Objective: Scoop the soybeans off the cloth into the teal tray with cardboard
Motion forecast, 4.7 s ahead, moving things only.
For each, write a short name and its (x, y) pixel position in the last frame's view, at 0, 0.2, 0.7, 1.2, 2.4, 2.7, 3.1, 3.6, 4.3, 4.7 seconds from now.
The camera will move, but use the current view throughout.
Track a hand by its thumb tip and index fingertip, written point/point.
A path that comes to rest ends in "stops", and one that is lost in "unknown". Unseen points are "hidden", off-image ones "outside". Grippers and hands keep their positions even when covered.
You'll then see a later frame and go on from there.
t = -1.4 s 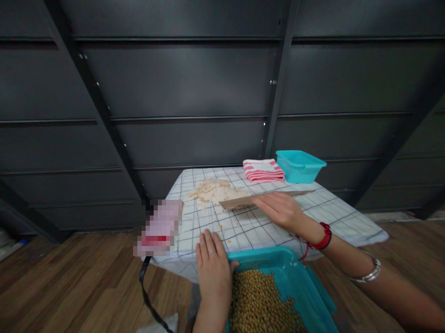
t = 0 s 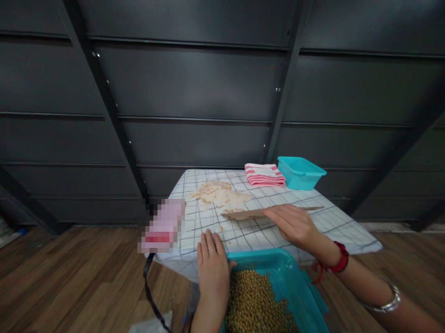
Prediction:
brown cardboard piece: (264, 213) (264, 204) (268, 213) (266, 212) (265, 216) (268, 223) (264, 219) (271, 226) (292, 227) (294, 228)
right hand: (278, 215)/(261, 213) (273, 207)/(258, 206) (281, 215)/(265, 213) (276, 214)/(260, 213) (278, 219)/(261, 217) (282, 225)/(265, 224) (277, 222)/(262, 221) (284, 228)/(271, 228) (315, 238)/(297, 234) (311, 241)/(294, 238)

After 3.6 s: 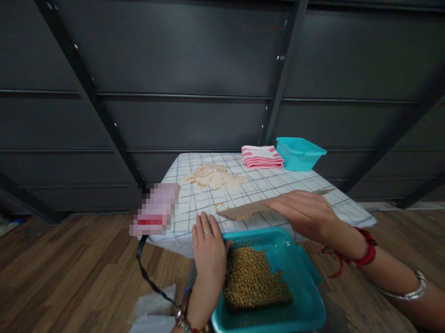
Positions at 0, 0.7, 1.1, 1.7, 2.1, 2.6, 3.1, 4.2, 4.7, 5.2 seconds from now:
brown cardboard piece: (268, 204) (291, 205) (292, 206) (287, 197) (293, 207) (291, 211) (291, 219) (298, 205) (309, 224) (271, 199)
right hand: (282, 206)/(268, 206) (315, 214)/(295, 210) (310, 217)/(292, 215) (302, 203)/(282, 202) (315, 212)/(295, 209) (315, 214)/(296, 212) (319, 222)/(298, 224) (328, 207)/(301, 203) (337, 229)/(310, 225) (287, 202)/(268, 200)

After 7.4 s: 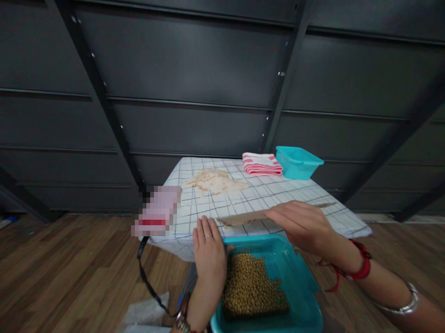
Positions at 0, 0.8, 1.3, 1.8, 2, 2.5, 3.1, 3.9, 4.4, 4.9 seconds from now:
brown cardboard piece: (266, 216) (264, 217) (274, 223) (289, 212) (286, 211) (292, 218) (270, 202) (258, 191) (249, 166) (242, 172)
right hand: (276, 220)/(264, 216) (274, 223)/(263, 219) (292, 227)/(278, 228) (313, 213)/(292, 212) (306, 213)/(284, 212) (315, 221)/(292, 218) (278, 206)/(264, 205) (261, 195)/(251, 194) (253, 163)/(242, 161) (239, 172)/(233, 171)

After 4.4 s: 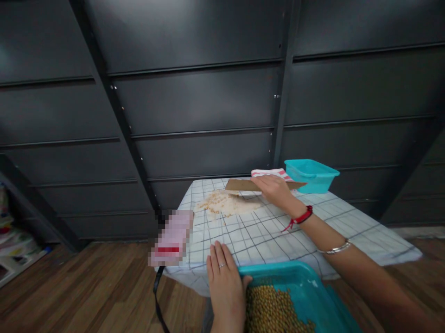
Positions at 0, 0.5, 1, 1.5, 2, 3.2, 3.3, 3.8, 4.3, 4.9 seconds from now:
brown cardboard piece: (257, 186) (252, 192) (243, 193) (239, 192) (246, 187) (248, 194) (249, 192) (253, 201) (253, 205) (257, 207)
right hand: (261, 183)/(250, 181) (248, 193)/(242, 192) (244, 197)/(237, 197) (245, 195)/(237, 195) (248, 195)/(240, 197) (257, 192)/(246, 195) (258, 191)/(248, 193) (259, 200)/(250, 202) (261, 203)/(253, 205) (263, 213)/(255, 213)

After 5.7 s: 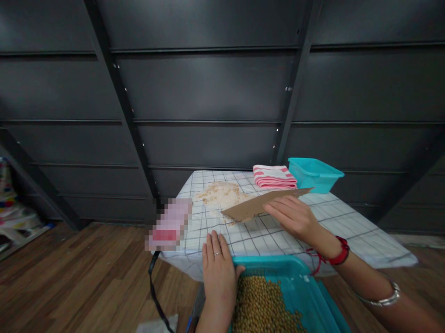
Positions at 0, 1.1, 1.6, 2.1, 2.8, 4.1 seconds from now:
brown cardboard piece: (261, 204) (271, 209) (272, 216) (269, 214) (264, 216) (263, 221)
right hand: (275, 211)/(261, 210) (288, 215)/(270, 213) (295, 224)/(276, 221) (289, 218)/(271, 217) (282, 223)/(266, 220) (287, 228)/(267, 224)

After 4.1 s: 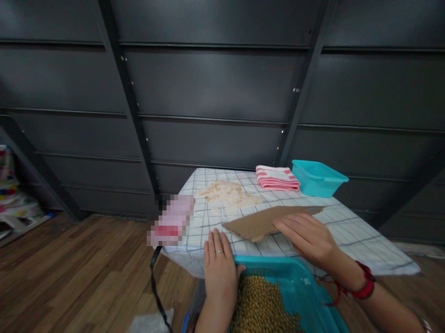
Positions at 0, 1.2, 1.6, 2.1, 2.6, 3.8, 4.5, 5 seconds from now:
brown cardboard piece: (267, 222) (276, 222) (286, 238) hidden hidden (324, 259) (278, 196) (258, 191)
left hand: (235, 261)/(224, 234) (235, 259)/(223, 234) (232, 259)/(223, 234) (223, 254)/(223, 234) (232, 260)/(223, 234) stops
right hand: (292, 229)/(272, 225) (296, 226)/(279, 224) (316, 247)/(296, 248) unknown

